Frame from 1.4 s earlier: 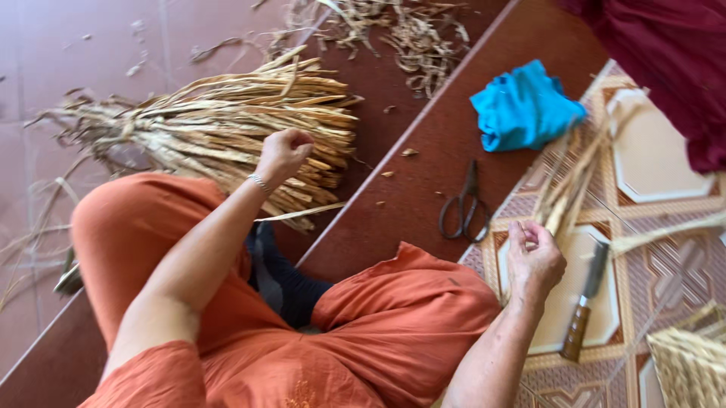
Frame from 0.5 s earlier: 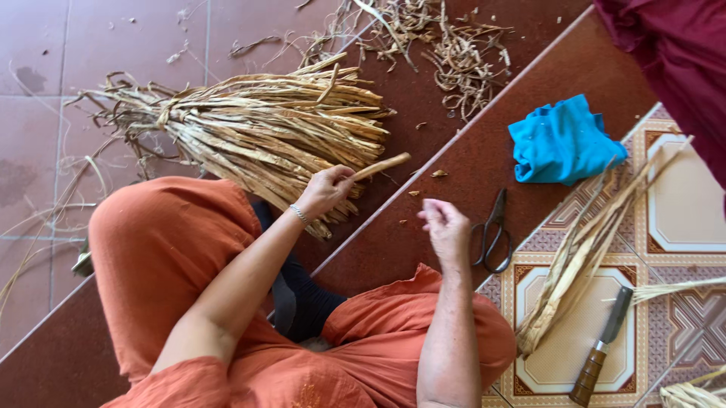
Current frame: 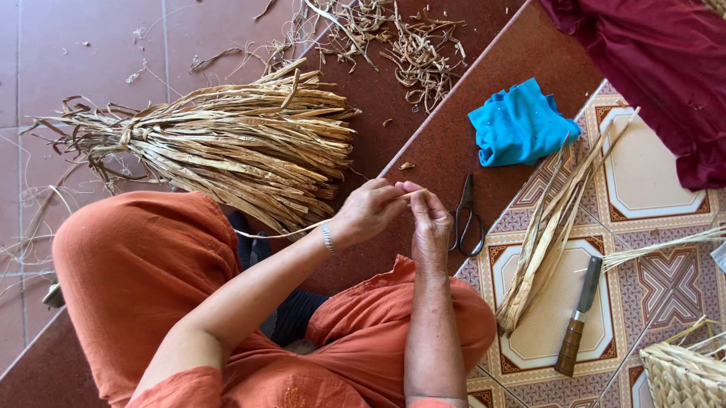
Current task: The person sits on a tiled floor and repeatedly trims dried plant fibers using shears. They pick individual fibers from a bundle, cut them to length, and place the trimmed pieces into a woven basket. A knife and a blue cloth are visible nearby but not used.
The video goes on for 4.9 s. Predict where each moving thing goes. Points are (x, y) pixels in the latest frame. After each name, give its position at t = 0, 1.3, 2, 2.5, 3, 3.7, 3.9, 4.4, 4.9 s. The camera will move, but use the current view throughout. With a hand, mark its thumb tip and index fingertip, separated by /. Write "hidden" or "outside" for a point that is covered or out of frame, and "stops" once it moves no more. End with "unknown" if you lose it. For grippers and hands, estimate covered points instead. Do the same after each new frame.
black metal shears: (465, 220) (465, 220) (463, 208) (452, 191) (383, 201) (446, 199) (462, 206) (468, 213) (468, 213)
dried plant fiber strip: (323, 223) (321, 196) (327, 133) (306, 159) (311, 184) (286, 142) (285, 133) (228, 111) (209, 96)
left hand: (404, 203)/(405, 196) (292, 215)/(307, 193) (317, 151)/(334, 135) (324, 149)/(327, 156) (336, 181)/(337, 183) (304, 123)/(309, 119) (279, 116)/(279, 100) (260, 120)/(259, 106) (253, 115)/(254, 102)
right hand: (418, 195)/(408, 188) (475, 195)/(473, 197) (456, 218)/(476, 214) (457, 201)/(438, 170) (386, 222)/(376, 179) (434, 204)/(453, 192) (448, 213)/(478, 199) (435, 204)/(440, 202) (374, 207)/(382, 181)

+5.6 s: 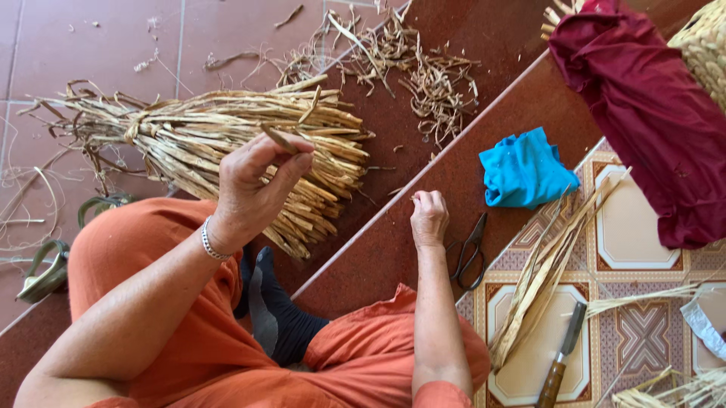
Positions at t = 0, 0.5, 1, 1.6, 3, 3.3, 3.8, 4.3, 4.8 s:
dried plant fiber strip: (288, 147) (356, 161) (405, 219) (378, 254) (621, 342) (518, 289) (524, 307) hidden hidden
left hand: (308, 159)/(310, 147) (333, 209)/(340, 196) (363, 260)/(375, 251) (413, 246)/(414, 241) (351, 270)/(357, 256) (352, 288)/(356, 277) (333, 244)/(334, 237) (303, 229)/(307, 223) (323, 206)/(326, 201)
right hand: (416, 197)/(418, 195) (396, 157)/(380, 163) (418, 216)/(412, 207) (433, 240)/(419, 225) (646, 387)/(635, 375) (542, 377)/(542, 378) (516, 377)/(523, 377) (432, 238)/(430, 238) (394, 235)/(393, 234)

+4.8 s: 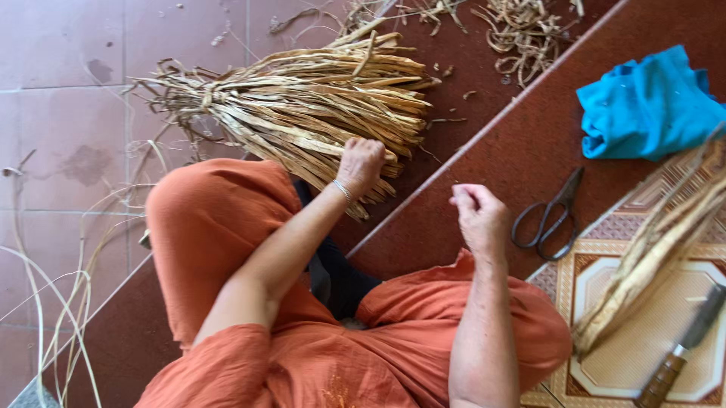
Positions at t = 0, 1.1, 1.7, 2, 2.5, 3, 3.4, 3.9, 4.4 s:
black metal shears: (554, 215) (554, 215) (554, 215) (554, 215) (554, 215) (554, 215) (554, 215) (566, 192) (485, 193)
dried plant fiber strip: (323, 145) (448, 249) (470, 247) (441, 244) (441, 250) (331, 163) (383, 146) (398, 136) (407, 155)
left hand: (381, 159)/(384, 153) (533, 235)/(513, 236) (457, 257)/(437, 269) (414, 251)/(401, 266) (368, 251)/(360, 265) (234, 147)/(305, 153) (373, 137)/(384, 140) (410, 143)/(410, 138) (409, 159)/(410, 153)
right hand: (459, 188)/(458, 187) (558, 211)/(547, 206) (648, 232)/(634, 232) (668, 247)/(651, 243) (702, 257)/(680, 251) (554, 197)/(557, 201) (537, 220)/(564, 215) (559, 190)/(559, 176) (483, 211)/(477, 167)

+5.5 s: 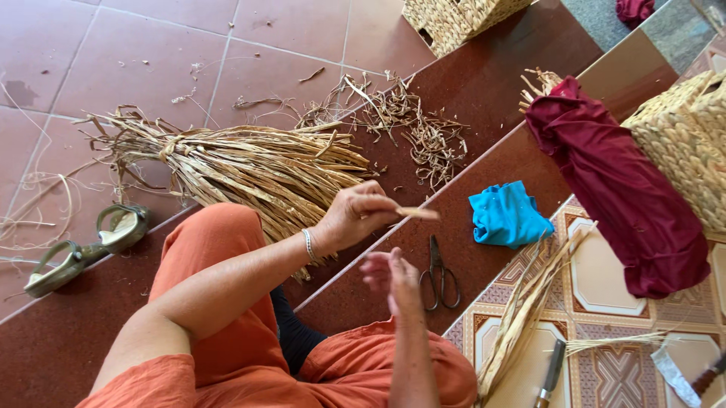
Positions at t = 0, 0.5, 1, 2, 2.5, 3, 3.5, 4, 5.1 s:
dried plant fiber strip: (403, 211) (365, 248) (374, 296) (452, 333) (476, 353) (461, 343) (621, 354) (524, 324) hidden
left hand: (395, 217)/(398, 212) (353, 248)/(362, 250) (345, 319)/(344, 337) (339, 371)/(334, 387) (332, 328)/(323, 331) (329, 273)/(325, 272) (398, 185)/(402, 187) (337, 212)/(340, 211) (358, 223)/(366, 222)
right hand: (396, 252)/(372, 258) (396, 230)/(395, 225) (447, 239)/(434, 237) (557, 295)/(541, 296) (619, 353)/(611, 356) unknown

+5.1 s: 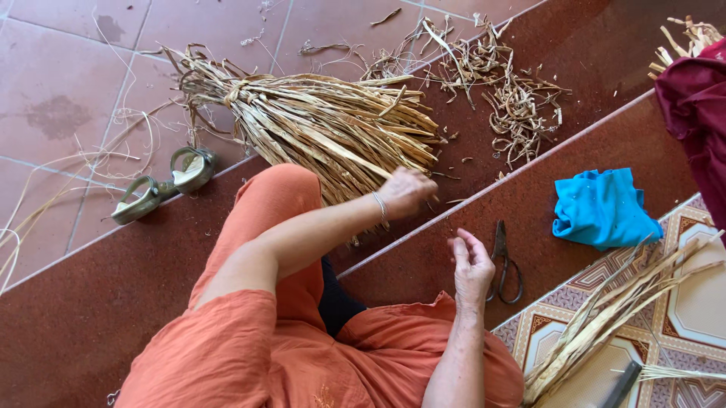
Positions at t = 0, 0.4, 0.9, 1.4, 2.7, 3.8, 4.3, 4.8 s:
dried plant fiber strip: (357, 159) (394, 198) (412, 219) (425, 267) (459, 180) (432, 193) (428, 207) (424, 157)
left hand: (419, 195)/(428, 195) (485, 255)/(493, 230) (494, 266)/(488, 262) (505, 319)/(494, 313) (395, 124)/(409, 116) (431, 191)/(430, 195) (421, 199)/(417, 205) (428, 167)/(426, 166)
right hand: (460, 240)/(462, 231) (497, 255)/(487, 234) (512, 272)/(505, 255) (584, 328)/(575, 329) (509, 267)/(535, 262) (502, 269)/(497, 243) (495, 273)/(483, 244) (480, 265)/(499, 259)

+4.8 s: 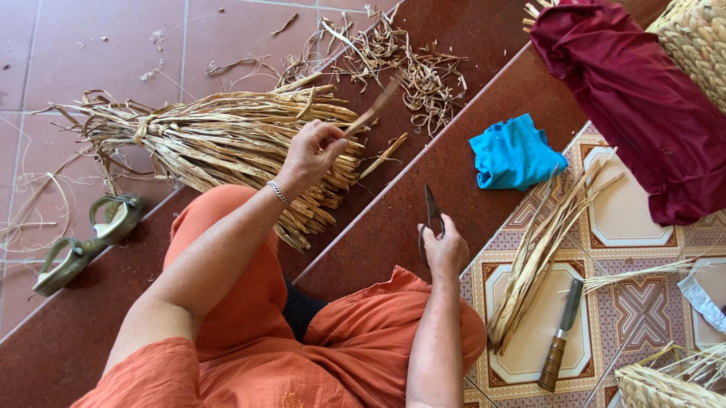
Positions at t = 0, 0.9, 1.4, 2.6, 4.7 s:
dried plant fiber strip: (340, 138) (391, 238) (359, 249) (423, 267) (558, 277)
left hand: (347, 146)/(345, 146) (379, 233)/(383, 231) (390, 222)/(391, 226) (322, 325)/(315, 350) (561, 206)/(577, 182)
right hand: (423, 226)/(439, 217) (394, 219)/(393, 209) (415, 210)/(394, 208) (485, 227)/(475, 225) (534, 358)/(535, 363)

